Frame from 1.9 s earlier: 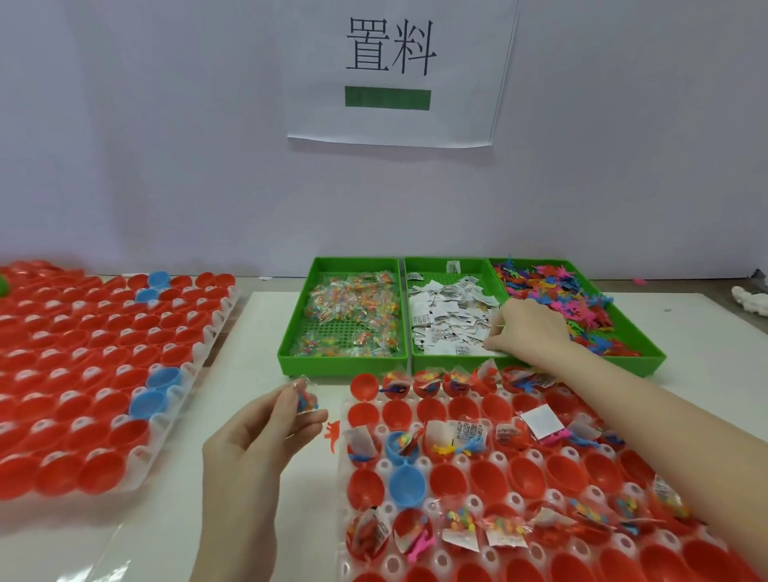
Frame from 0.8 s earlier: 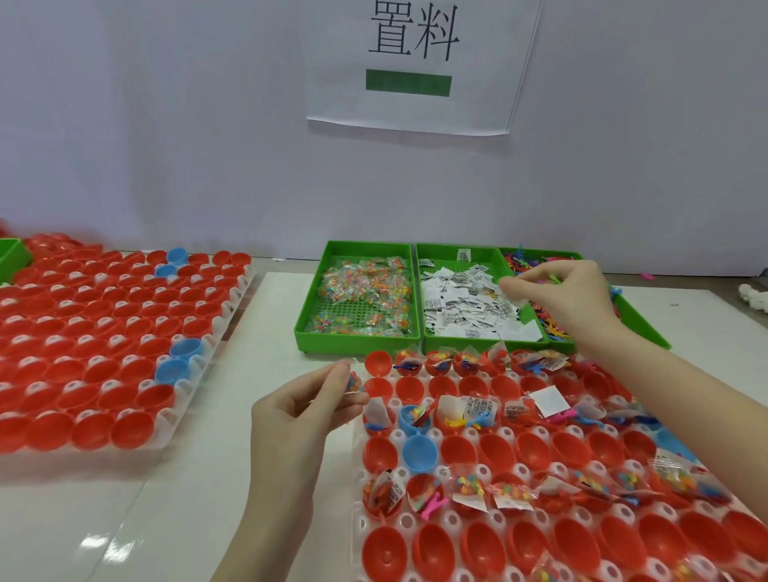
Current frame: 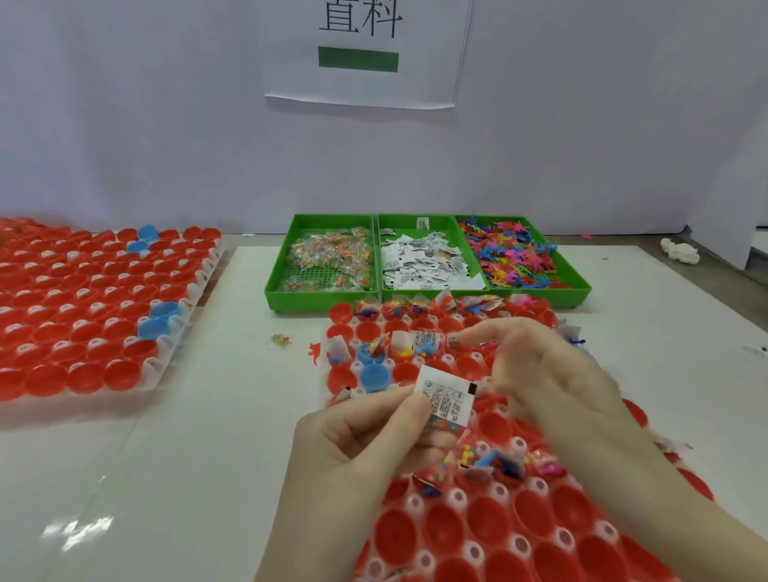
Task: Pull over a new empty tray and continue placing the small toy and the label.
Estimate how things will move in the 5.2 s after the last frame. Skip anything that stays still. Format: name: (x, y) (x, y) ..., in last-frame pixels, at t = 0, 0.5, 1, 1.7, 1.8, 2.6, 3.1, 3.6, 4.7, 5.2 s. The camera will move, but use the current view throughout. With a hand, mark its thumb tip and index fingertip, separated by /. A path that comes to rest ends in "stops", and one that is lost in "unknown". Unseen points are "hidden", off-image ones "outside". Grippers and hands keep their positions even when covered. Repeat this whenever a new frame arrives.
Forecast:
green plastic toy figure: (519, 380) (493, 405) (431, 416) (466, 507) (462, 518) outside hidden hidden hidden hidden
white printed label: (445, 395) (444, 404) (427, 408) (462, 509) (459, 518) (446, 575) hidden hidden hidden hidden
clear packet of colored beads: (442, 426) (464, 480) (448, 514) hidden hidden hidden hidden hidden hidden hidden
left hand: (439, 409)/(458, 395) (462, 443)/(481, 432) (467, 523)/(470, 468) (449, 551)/(435, 518) outside/(443, 521) unknown
right hand: (484, 375)/(428, 359) (505, 555)/(491, 392) (473, 499)/(448, 447) (461, 562)/(456, 559) (460, 577)/(449, 566) unknown

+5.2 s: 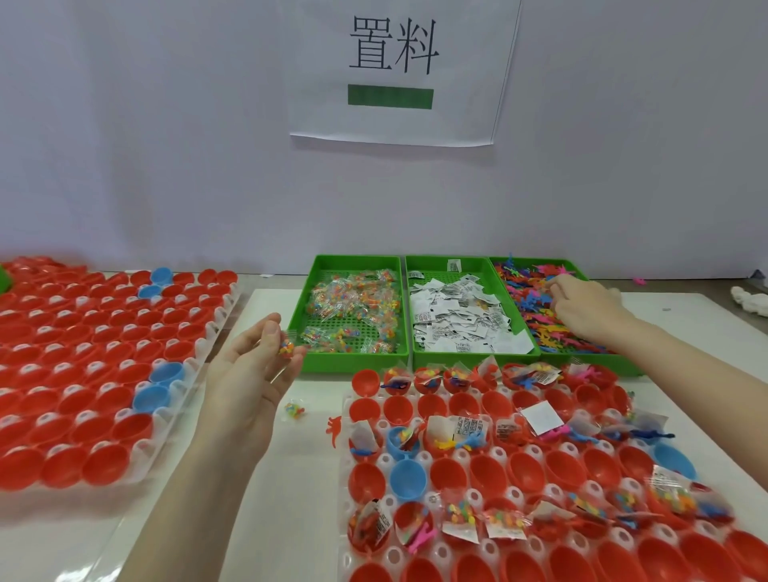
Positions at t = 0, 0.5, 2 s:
clear packet of colored beads: (287, 348) (293, 350) (309, 358)
left hand: (277, 322)/(281, 313) (283, 323)/(289, 316) (300, 329)/(306, 322)
right hand: (564, 293)/(548, 291) (505, 343)/(503, 325) (575, 274)/(581, 288)

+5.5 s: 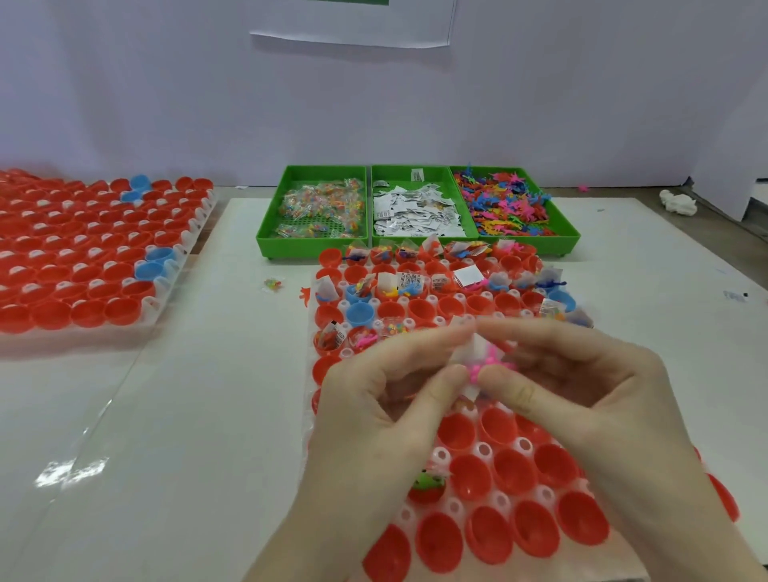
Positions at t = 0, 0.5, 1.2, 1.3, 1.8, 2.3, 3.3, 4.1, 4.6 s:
pink plastic toy figure: (486, 366) (488, 420) (471, 469) (467, 470) (460, 474) hidden hidden hidden hidden
white printed label: (473, 360) (479, 409) hidden hidden hidden hidden hidden hidden hidden
left hand: (488, 372)/(507, 324) (471, 412)/(489, 349) (388, 382)/(395, 361) (420, 431)/(427, 422) (349, 411)/(361, 377) unknown
right hand: (482, 404)/(465, 319) (464, 440)/(466, 395) (446, 476)/(441, 464) (446, 471)/(434, 457) (445, 461)/(420, 451) unknown

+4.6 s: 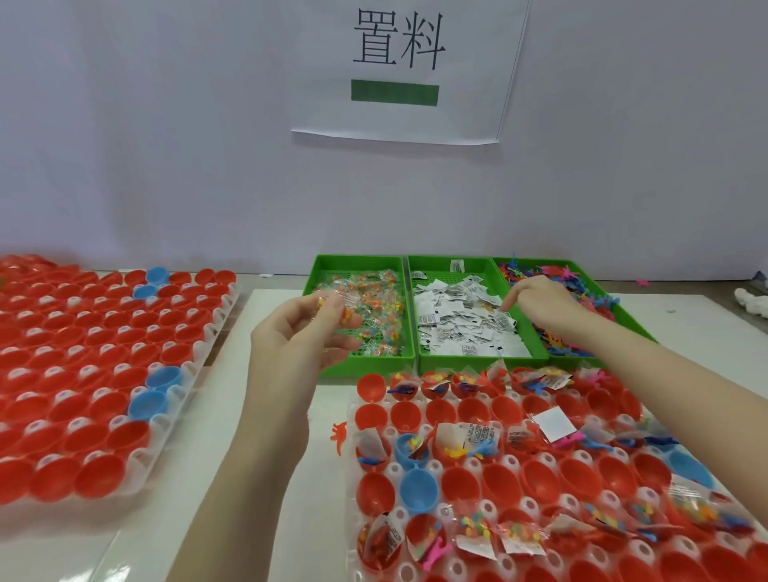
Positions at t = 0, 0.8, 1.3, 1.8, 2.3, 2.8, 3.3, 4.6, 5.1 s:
yellow plastic toy figure: hidden hidden hidden (674, 381) (704, 396) (705, 431) (663, 549) hidden hidden
white printed label: hidden (502, 301) (487, 368) (564, 397) (633, 427) (715, 467) (682, 565) hidden hidden
clear packet of colored beads: (338, 306) (376, 328) (472, 366) hidden hidden hidden hidden hidden hidden
left hand: (340, 290)/(348, 296) (382, 310)/(388, 316) (488, 355)/(502, 376) (556, 385)/(572, 393) (636, 402)/(656, 418) (723, 446)/outside (661, 532)/(742, 530) unknown
right hand: (524, 298)/(499, 308) (512, 283)/(515, 292) (502, 364)/(503, 365) (671, 354)/(582, 299) (708, 357)/(670, 261) (744, 381)/(685, 269) (612, 495)/(573, 395) unknown

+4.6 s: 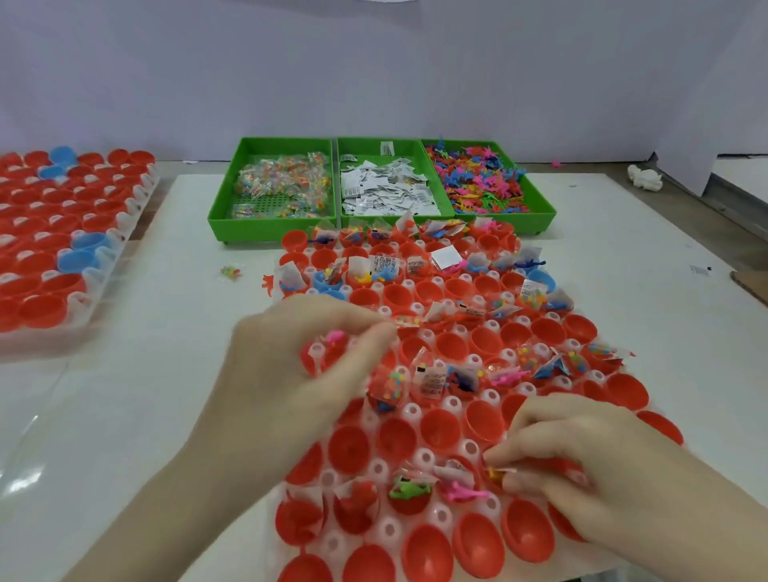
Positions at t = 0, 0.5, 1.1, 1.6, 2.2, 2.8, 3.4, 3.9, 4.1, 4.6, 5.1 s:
red plastic toy figure: hidden hidden hidden hidden hidden hidden hidden hidden (542, 226) (597, 283) (574, 349)
white printed label: hidden hidden hidden hidden hidden hidden (391, 153) (435, 200) (458, 249) (527, 313) (559, 367)
clear packet of colored beads: hidden hidden hidden (223, 161) (216, 149) (254, 150) (358, 186) hidden hidden hidden hidden

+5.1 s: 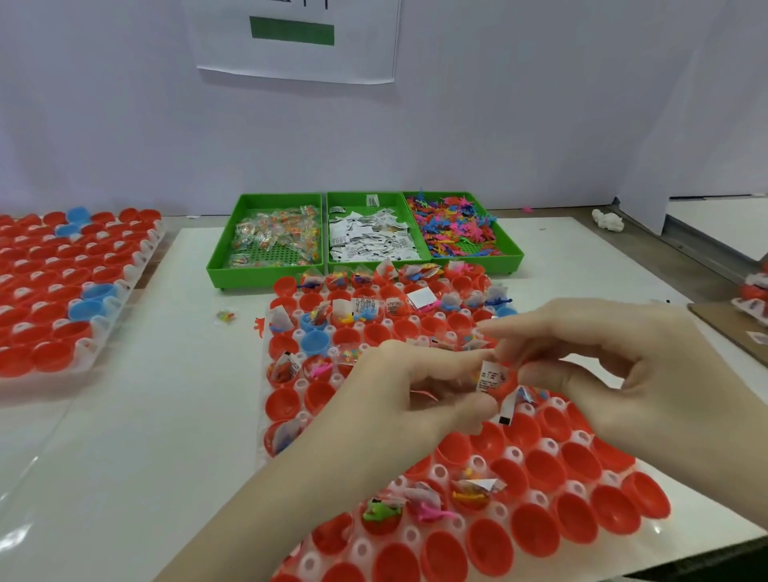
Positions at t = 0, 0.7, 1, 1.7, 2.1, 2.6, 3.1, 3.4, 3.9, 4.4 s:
red plastic toy figure: (506, 373) (524, 444) (508, 461) hidden hidden hidden hidden hidden hidden hidden
white printed label: (496, 389) (515, 455) (516, 472) hidden hidden hidden hidden hidden hidden hidden
clear packet of colored beads: hidden hidden hidden hidden hidden (262, 224) (252, 210) (252, 207) (255, 215) (258, 216)
left hand: (497, 398)/(517, 374) (530, 460)/(527, 422) (533, 460)/(520, 432) unknown
right hand: (520, 374)/(462, 338) (516, 446)/(505, 435) (515, 474)/(504, 475) unknown

